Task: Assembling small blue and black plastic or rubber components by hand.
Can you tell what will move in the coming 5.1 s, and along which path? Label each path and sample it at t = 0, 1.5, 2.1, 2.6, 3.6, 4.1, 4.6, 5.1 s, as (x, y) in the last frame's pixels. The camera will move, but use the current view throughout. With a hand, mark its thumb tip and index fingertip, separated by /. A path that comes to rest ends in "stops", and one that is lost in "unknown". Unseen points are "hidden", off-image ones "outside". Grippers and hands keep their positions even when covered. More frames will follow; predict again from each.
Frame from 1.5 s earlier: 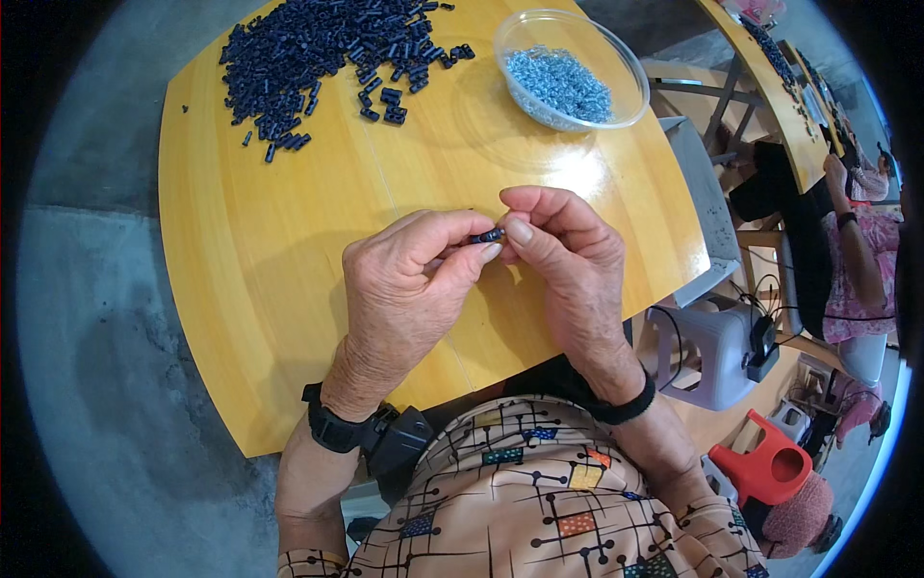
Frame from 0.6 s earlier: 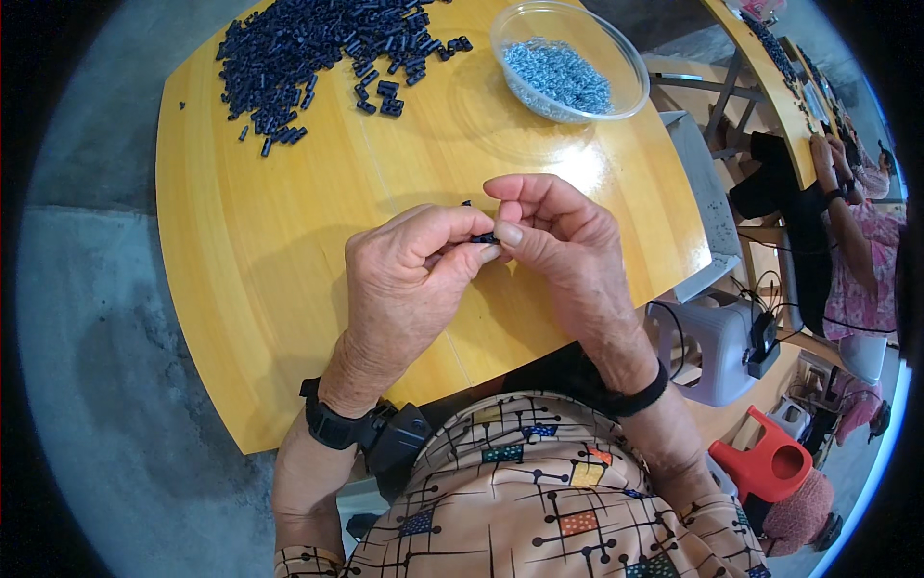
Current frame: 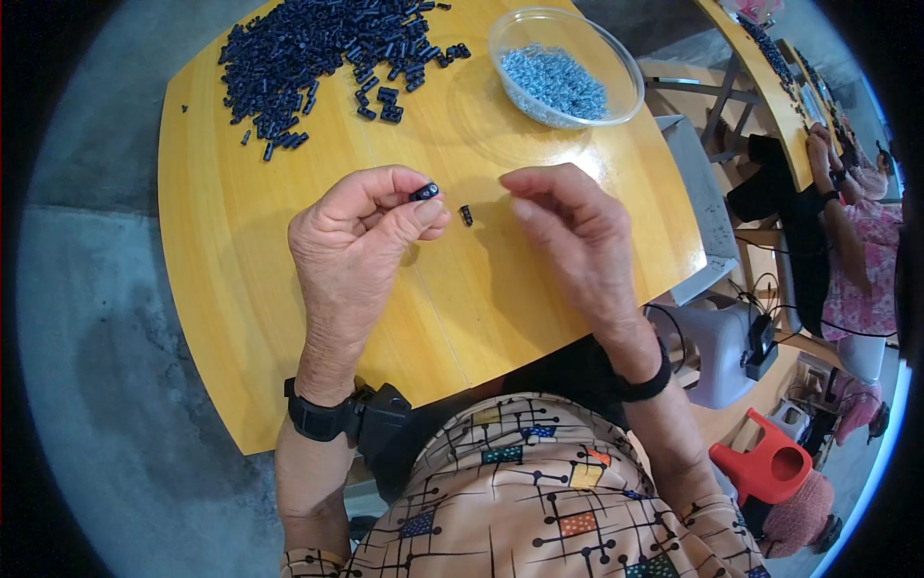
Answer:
dark blue plastic sleeve: (423, 192) (466, 221) (468, 225) (468, 226) (461, 227) (466, 231) (468, 238) (480, 254)
small black plastic insert: (466, 215) (488, 213) (487, 218) (485, 221) (481, 221) (487, 228) (488, 234) (496, 250)
left hand: (428, 203)/(420, 181) (467, 234)/(459, 211) (471, 238)/(464, 214) (472, 237)/(466, 217) (465, 235)/(462, 218) (468, 239)/(464, 221) (472, 246)/(467, 227) (484, 261)/(476, 244)
right hand: (521, 205)/(518, 183) (501, 218)/(487, 192) (499, 220)/(489, 195) (498, 227)/(494, 204) (494, 226)/(482, 209) (504, 224)/(483, 212) (502, 220)/(481, 218) (505, 237)/(492, 236)

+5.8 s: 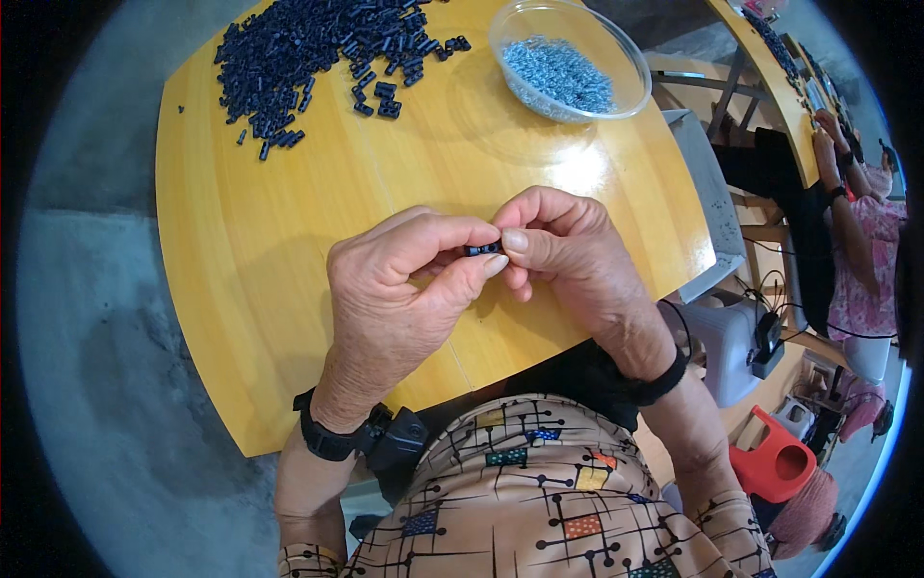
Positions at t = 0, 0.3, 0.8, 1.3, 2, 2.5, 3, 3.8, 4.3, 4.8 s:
dark blue plastic sleeve: (478, 250) (458, 248) hidden hidden hidden hidden hidden hidden hidden hidden
small black plastic insert: (495, 247) (474, 246) hidden hidden hidden hidden hidden hidden hidden hidden
left hand: (487, 256)/(482, 235) (460, 250)/(467, 237) (461, 277)/(464, 264) (464, 278)/(468, 265) (464, 278)/(461, 271) (486, 287)/(469, 279) (480, 288)/(468, 282) (475, 284)/(470, 274) (467, 280)/(464, 270) (464, 286)/(458, 280)
right hand: (504, 232)/(492, 234) (493, 235)/(478, 223) (480, 267)/(479, 226) (480, 267)/(468, 248) (471, 276)/(470, 259) (472, 291)/(469, 265) (481, 293)/(477, 253) (479, 284)/(465, 251) (466, 254)/(442, 188) (450, 269)/(421, 215)

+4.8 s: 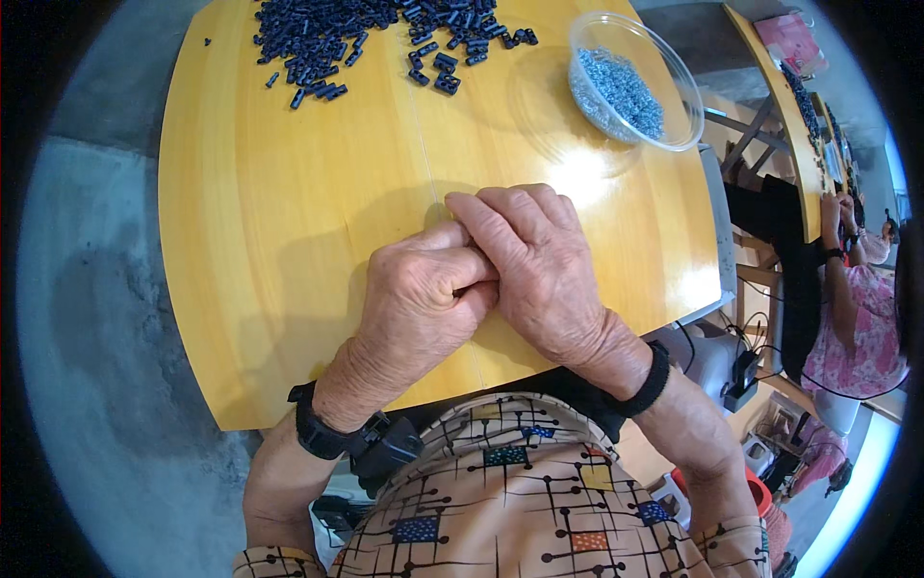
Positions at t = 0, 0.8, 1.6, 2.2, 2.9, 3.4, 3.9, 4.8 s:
dark blue plastic sleeve: hidden hidden (484, 265) (487, 279) (494, 286) (542, 308) hidden hidden
small black plastic insert: hidden hidden (487, 285) (490, 298) (493, 299) (553, 318) hidden hidden
left hand: (491, 280)/(487, 274) (488, 279)/(481, 269) (462, 267)/(478, 266) (474, 282)/(499, 262) (468, 287)/(496, 273) (502, 303)/(510, 297) (411, 145)/(416, 130) (389, 120)/(388, 112)
right hand: (480, 260)/(463, 200) (471, 265)/(456, 209) (485, 314)/(477, 246) (470, 318)/(482, 256) (475, 319)/(489, 260) (534, 335)/(550, 286) (729, 272)/(739, 256) (618, 215)/(607, 181)

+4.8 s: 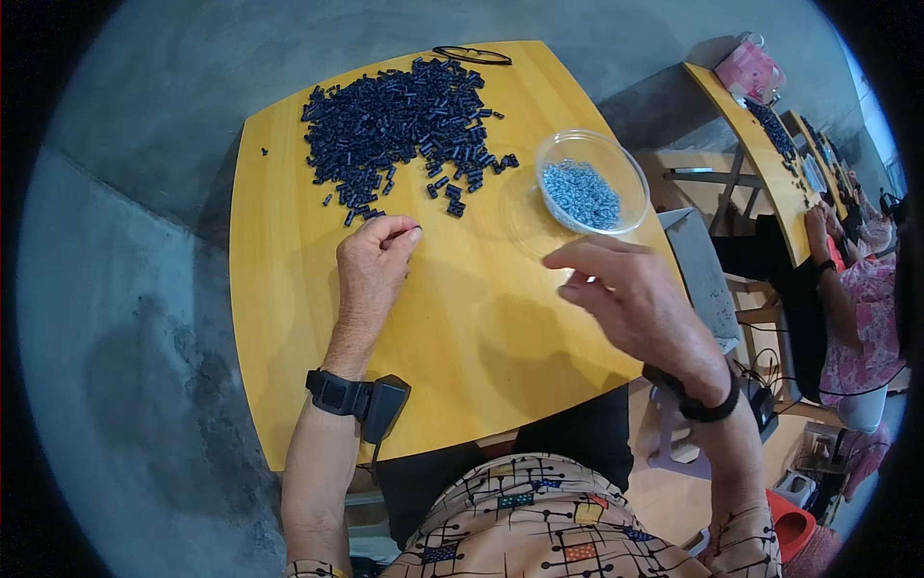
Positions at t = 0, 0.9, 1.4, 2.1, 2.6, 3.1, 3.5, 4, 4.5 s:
dark blue plastic sleeve: hidden hidden hidden hidden hidden (378, 205) (492, 263) stops
left hand: (415, 236)/(413, 229) (334, 210)/(339, 200) (330, 202)/(336, 193) (326, 196)/(333, 185) (327, 193)/(333, 182) (376, 211)/(377, 193) (492, 271)/(492, 250) (487, 276)/(490, 266) (489, 273)/(489, 262)
right hand: (572, 291)/(562, 268) (469, 255)/(460, 244) (396, 213)/(389, 201) (431, 184)/(422, 174) (416, 191)/(416, 189) (552, 293)/(540, 269) (588, 327)/(581, 286) (626, 223)/(623, 207) (594, 200)/(588, 198)

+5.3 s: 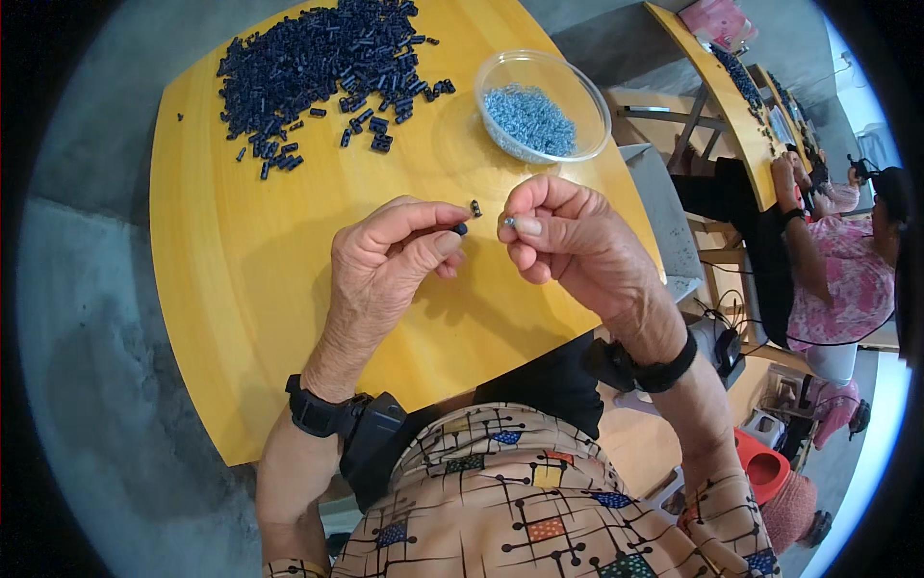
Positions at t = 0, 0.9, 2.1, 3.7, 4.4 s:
dark blue plastic sleeve: (459, 228) (452, 229) (462, 244) (473, 262) (480, 267)
small silvery-blue metal pin: (510, 223) (496, 251) (490, 251) (489, 264) hidden
left hand: (448, 234)/(457, 214) (443, 230)/(459, 216) (465, 261)/(464, 233) (471, 271)/(465, 255) (479, 278)/(467, 256)
right hand: (527, 213)/(514, 213) (514, 236)/(482, 246) (502, 249)/(489, 241) (497, 266)/(486, 253) unknown

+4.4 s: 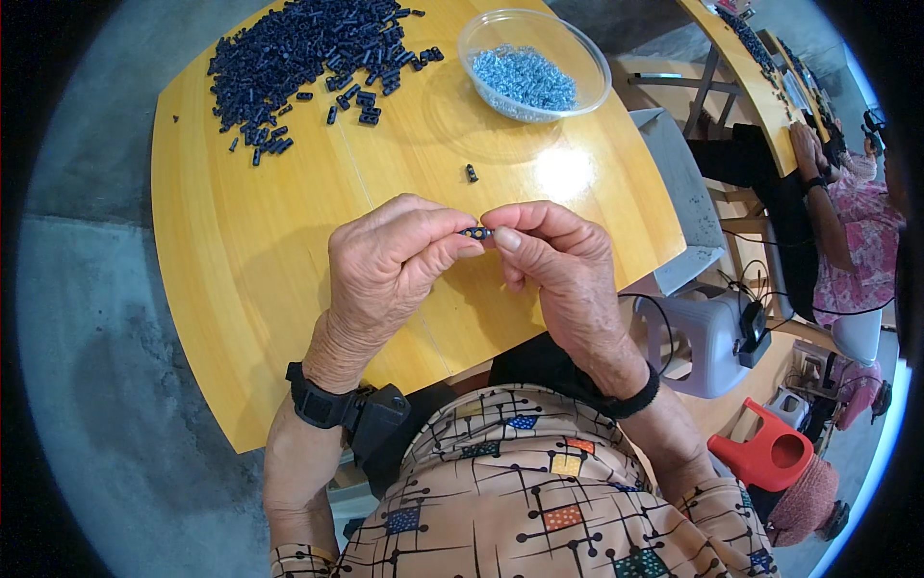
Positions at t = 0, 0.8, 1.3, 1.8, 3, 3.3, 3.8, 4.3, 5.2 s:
dark blue plastic sleeve: (475, 233) (474, 237) (479, 237) (479, 236) (484, 247) (484, 249) (488, 257) stops
small silvery-blue metal pin: hidden (487, 237) (490, 237) (490, 236) (497, 247) (499, 250) (501, 257) hidden hidden
left hand: (475, 244)/(460, 221) (476, 248)/(460, 228) (478, 249)/(462, 229) (479, 248)/(463, 229) (485, 258)/(470, 239) (488, 261)/(471, 240) (494, 269)/(477, 249) (496, 276)/(477, 252) (489, 268)/(484, 253)

